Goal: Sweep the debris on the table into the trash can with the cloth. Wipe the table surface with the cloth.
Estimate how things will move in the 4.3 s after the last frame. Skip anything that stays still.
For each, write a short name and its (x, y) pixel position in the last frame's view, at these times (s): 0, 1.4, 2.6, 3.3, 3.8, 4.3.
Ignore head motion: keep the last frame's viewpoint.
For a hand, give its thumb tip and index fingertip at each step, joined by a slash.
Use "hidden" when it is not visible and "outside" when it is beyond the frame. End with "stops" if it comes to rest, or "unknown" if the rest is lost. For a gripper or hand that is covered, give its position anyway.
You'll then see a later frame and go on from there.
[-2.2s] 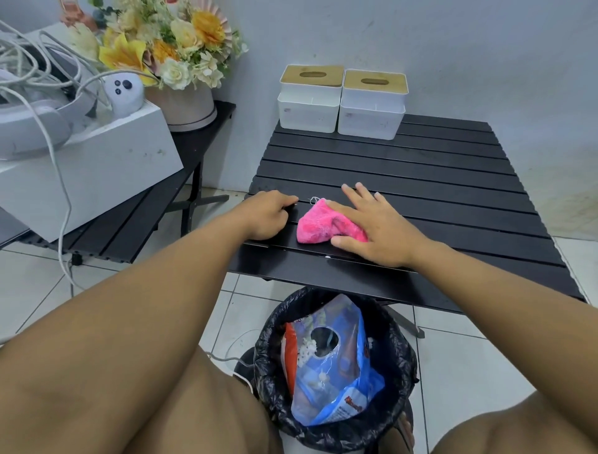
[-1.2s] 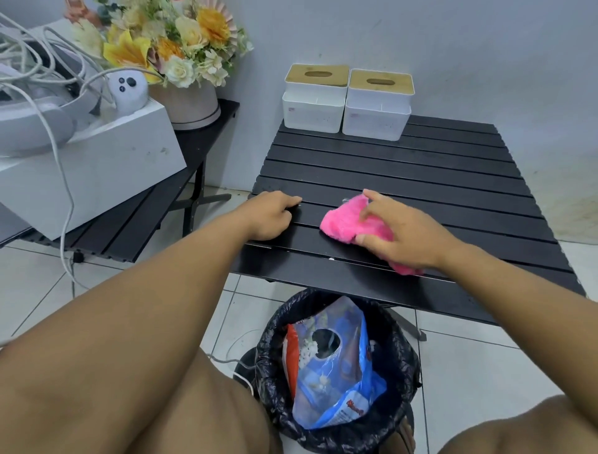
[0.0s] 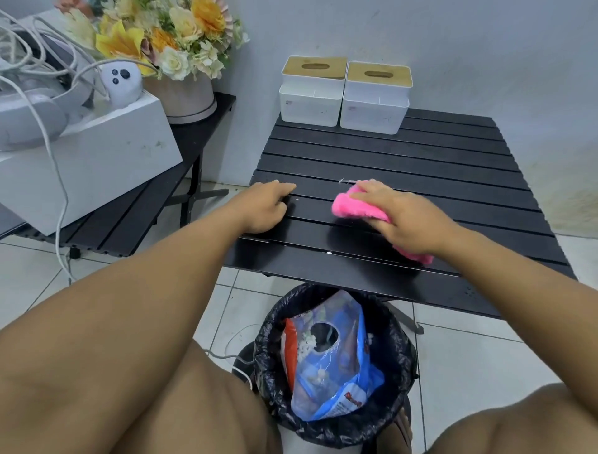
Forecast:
pink cloth: (365, 209) (327, 291) (398, 177) (473, 122) (452, 124) (458, 114)
left hand: (276, 203)/(292, 183) (264, 206)/(273, 188) (308, 191)/(310, 173) (400, 150)/(393, 151) (402, 145)/(398, 147) (403, 144)/(402, 131)
right hand: (367, 217)/(348, 194) (332, 293)/(306, 291) (391, 190)/(393, 168) (490, 123)/(465, 119) (463, 134)/(451, 124) (461, 126)/(454, 115)

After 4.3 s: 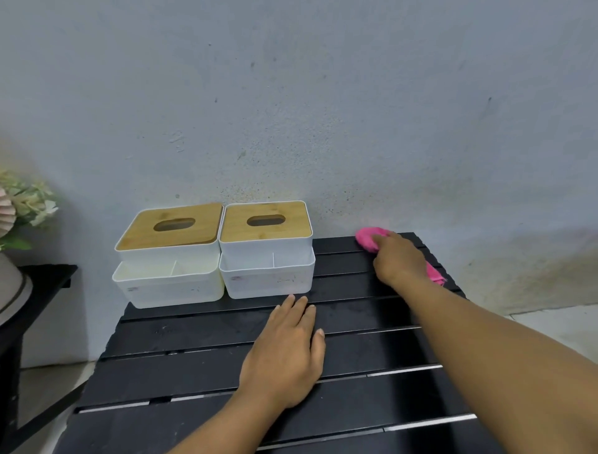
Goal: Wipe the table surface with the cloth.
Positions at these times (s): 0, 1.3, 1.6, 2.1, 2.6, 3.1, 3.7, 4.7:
pink cloth: (377, 242) (362, 265) (408, 243) (336, 250) (402, 239) (337, 249) (366, 252) (357, 297)
right hand: (386, 258)/(373, 241) (354, 286)/(349, 260) (406, 261)/(406, 246) (327, 259)/(321, 247) (404, 249)/(396, 238) (343, 256)/(331, 242) (364, 270)/(355, 253) (357, 321)/(345, 301)

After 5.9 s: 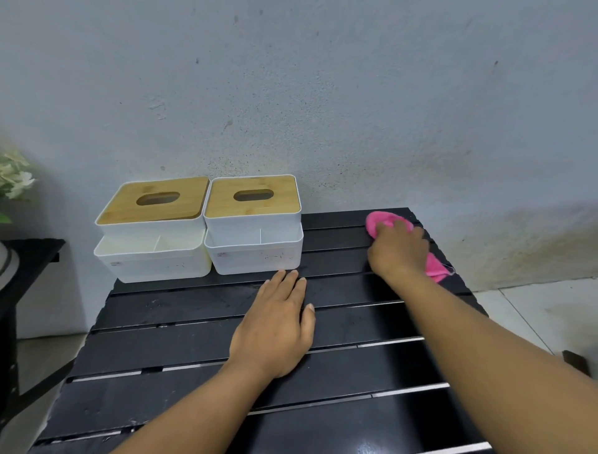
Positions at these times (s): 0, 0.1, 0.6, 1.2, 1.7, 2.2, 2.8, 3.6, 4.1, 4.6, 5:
pink cloth: (391, 227) (362, 233) (411, 226) (379, 217) (326, 222) (403, 218) (417, 229) (402, 252) (363, 257) (365, 260) (411, 229)
right hand: (382, 245)/(382, 232) (355, 252)/(352, 233) (405, 243)/(405, 230) (385, 232)/(373, 216) (328, 236)/(319, 220) (400, 235)/(397, 224) (418, 247)/(413, 229) (407, 260)/(390, 247) (363, 269)/(348, 252) (363, 276)/(351, 258) (406, 248)/(404, 235)

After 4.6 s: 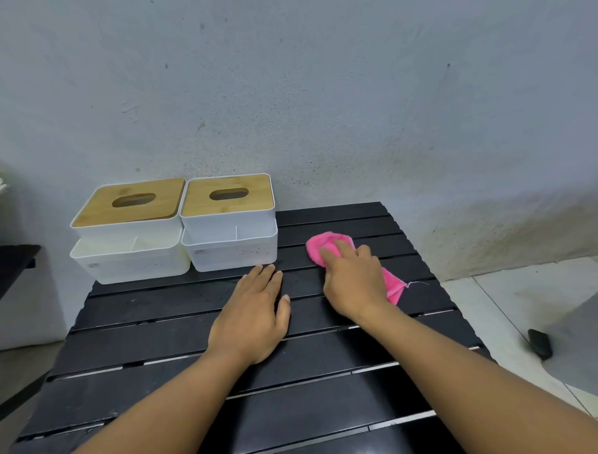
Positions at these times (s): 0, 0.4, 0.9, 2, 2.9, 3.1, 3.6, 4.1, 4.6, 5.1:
pink cloth: (336, 251) (380, 221) (340, 258) (363, 292) (360, 293) (358, 297) (358, 315) (358, 315) (331, 286) (275, 233)
white tissue box with wooden lid: (229, 222) (229, 222) (229, 222) (306, 200) (363, 205) (363, 205) (357, 211) (369, 205) stops
left hand: (286, 293)/(281, 266) (286, 290)/(280, 262) (286, 291)/(280, 264) (286, 292)/(279, 265) (286, 292)/(279, 264) (286, 292)/(279, 265) (286, 293)/(279, 266) (286, 292)/(279, 266) (284, 292)/(277, 268) (230, 293)/(222, 265)
right hand: (335, 267)/(325, 250) (377, 240)/(375, 227) (343, 273)/(341, 266) (336, 228)/(353, 233) (338, 267)/(363, 257) (338, 275)/(344, 258) (359, 238)/(365, 228) (372, 233)/(379, 220) (318, 290)/(317, 263) (270, 218)/(274, 216)

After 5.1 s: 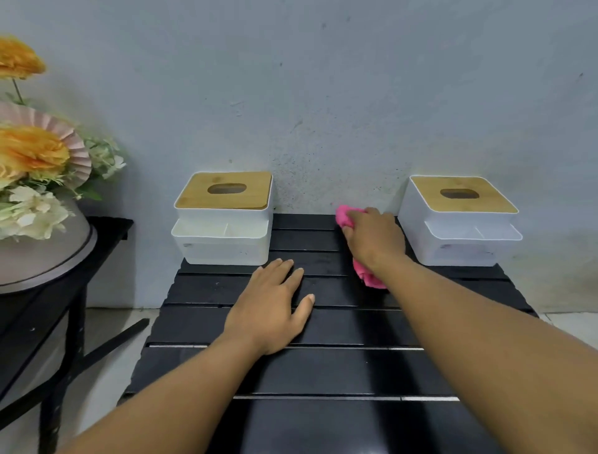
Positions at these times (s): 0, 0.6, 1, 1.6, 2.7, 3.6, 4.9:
pink cloth: (353, 238) (366, 225) (337, 262) (334, 267) (317, 234) (349, 222) (349, 243)
left hand: (312, 293)/(301, 263) (307, 290)/(300, 261) (303, 290)/(300, 264) (304, 290)/(298, 263) (301, 288)/(290, 268) (297, 286)/(289, 277) (296, 287)/(288, 277)
right hand: (350, 222)/(352, 220) (369, 242)/(368, 225) (335, 278)/(329, 257) (333, 286)/(325, 267) (321, 245)/(311, 227) (347, 240)/(342, 224) (349, 261)/(342, 242)

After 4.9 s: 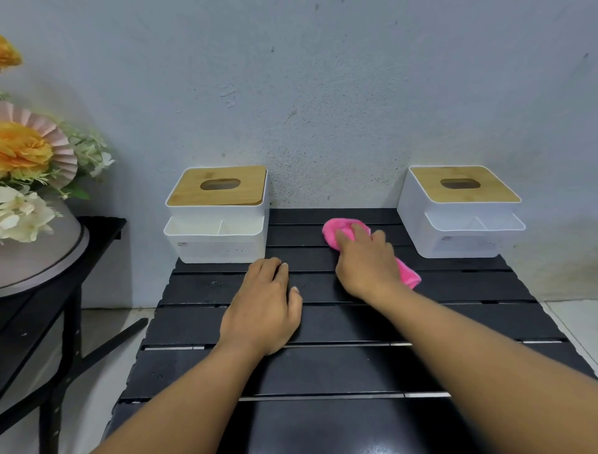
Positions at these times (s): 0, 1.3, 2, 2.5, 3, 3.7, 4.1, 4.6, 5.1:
pink cloth: (349, 237) (365, 252) (326, 251) (351, 213) (319, 221) (347, 225) (375, 266) (373, 293) (372, 295)
left hand: (295, 284)/(288, 274) (296, 284)/(288, 274) (296, 284)/(287, 273) (296, 283)/(288, 269) (297, 284)/(288, 271) (295, 284)/(287, 271) (295, 282)/(287, 261) (291, 287)/(280, 298) (229, 257)/(222, 228)
right hand: (350, 256)/(342, 237) (360, 277)/(357, 253) (330, 269)/(315, 252) (340, 230)/(341, 212) (324, 232)/(314, 217) (345, 241)/(337, 222) (375, 288)/(364, 268) (370, 318)/(359, 294) (368, 319)/(356, 295)

